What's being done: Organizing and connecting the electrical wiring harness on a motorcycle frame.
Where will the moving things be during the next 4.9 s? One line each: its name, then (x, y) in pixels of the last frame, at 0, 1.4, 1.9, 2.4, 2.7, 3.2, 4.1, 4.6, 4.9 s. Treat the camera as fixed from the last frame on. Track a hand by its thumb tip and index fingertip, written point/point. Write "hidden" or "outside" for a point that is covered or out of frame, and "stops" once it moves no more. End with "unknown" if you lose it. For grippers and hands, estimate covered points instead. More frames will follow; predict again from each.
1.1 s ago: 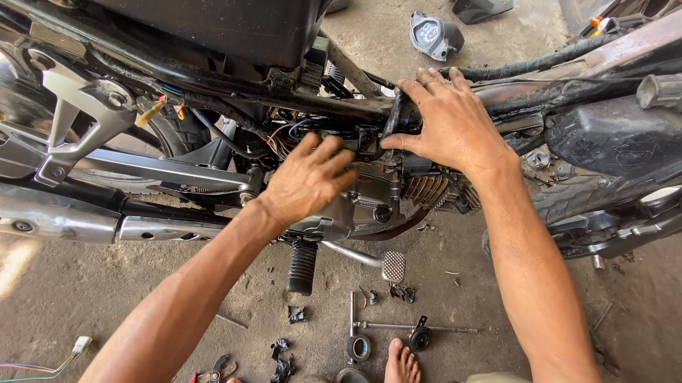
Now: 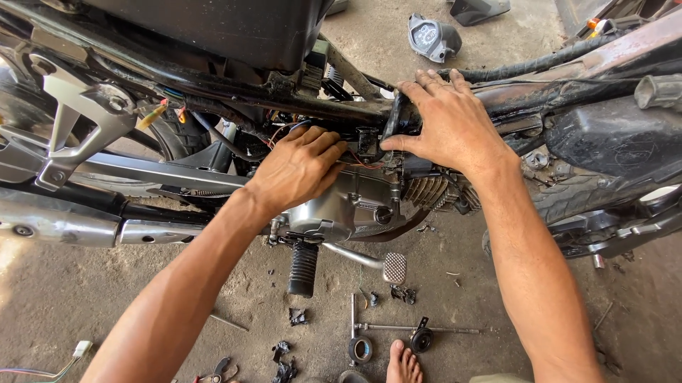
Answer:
wiring harness with multicolored wires: (357, 161) (343, 163) (344, 163) (345, 159) (344, 162) (347, 159) (354, 172) (329, 174) (318, 172)
left hand: (344, 167)/(345, 142) (332, 160)/(332, 157) (329, 156)/(331, 150) (334, 156)/(329, 158) (335, 161)/(330, 159) (341, 159)/(337, 148) (354, 183)/(343, 164) (305, 169)/(302, 145) (285, 159)/(282, 142)
right hand: (383, 148)/(401, 80) (356, 168)/(356, 153) (360, 165)/(350, 147) (351, 167)/(353, 155) (348, 170)/(357, 162) (352, 170)/(357, 166) (353, 180)/(343, 172) (354, 175)/(348, 169) (359, 176)/(353, 170)

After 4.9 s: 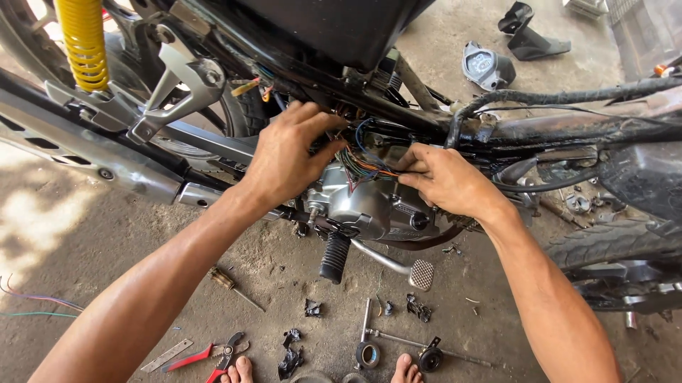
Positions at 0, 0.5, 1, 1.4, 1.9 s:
roll of black electrical tape: (368, 354) (368, 353) (369, 351) (369, 350) (408, 253)
left hand: (341, 150)/(342, 134) (353, 343)/(346, 349) (368, 358)/(379, 341) (369, 359)/(363, 335) (422, 277)/(422, 261)
right hand: (403, 178)/(398, 172) (409, 177)/(428, 186) (414, 179)/(429, 180) (395, 174)/(408, 175) (397, 176)/(410, 177)

